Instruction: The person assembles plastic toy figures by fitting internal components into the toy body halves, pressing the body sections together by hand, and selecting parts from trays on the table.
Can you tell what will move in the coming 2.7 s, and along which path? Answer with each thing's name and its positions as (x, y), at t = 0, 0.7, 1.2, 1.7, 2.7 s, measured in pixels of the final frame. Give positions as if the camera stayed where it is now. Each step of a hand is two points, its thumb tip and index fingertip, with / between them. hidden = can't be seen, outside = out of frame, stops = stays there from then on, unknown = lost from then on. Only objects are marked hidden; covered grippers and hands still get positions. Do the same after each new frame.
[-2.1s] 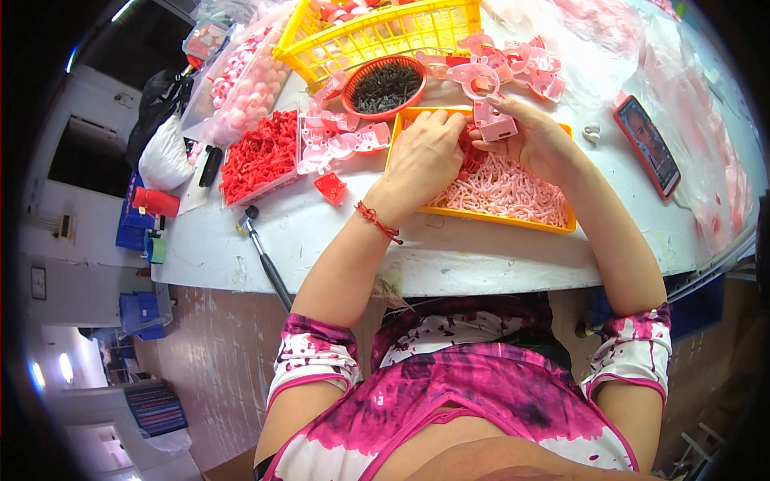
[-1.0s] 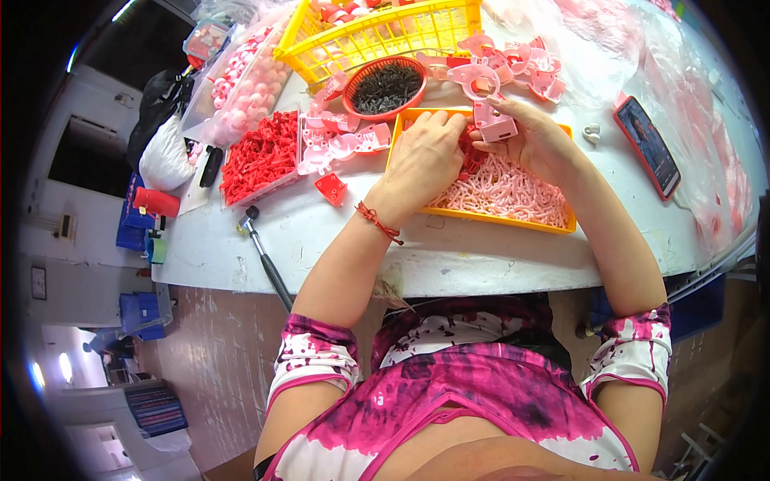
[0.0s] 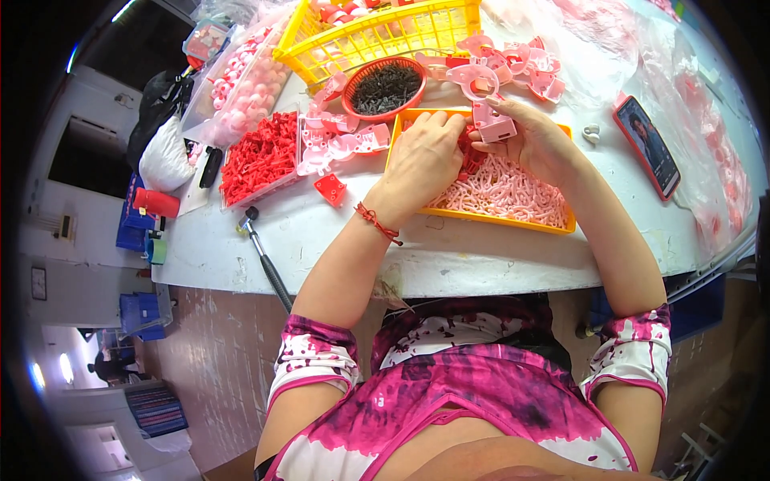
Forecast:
left hand: (454, 143)/(458, 128) (454, 143)/(457, 129) (455, 143)/(458, 128) (452, 133)/(450, 124) (380, 93)/(400, 61)

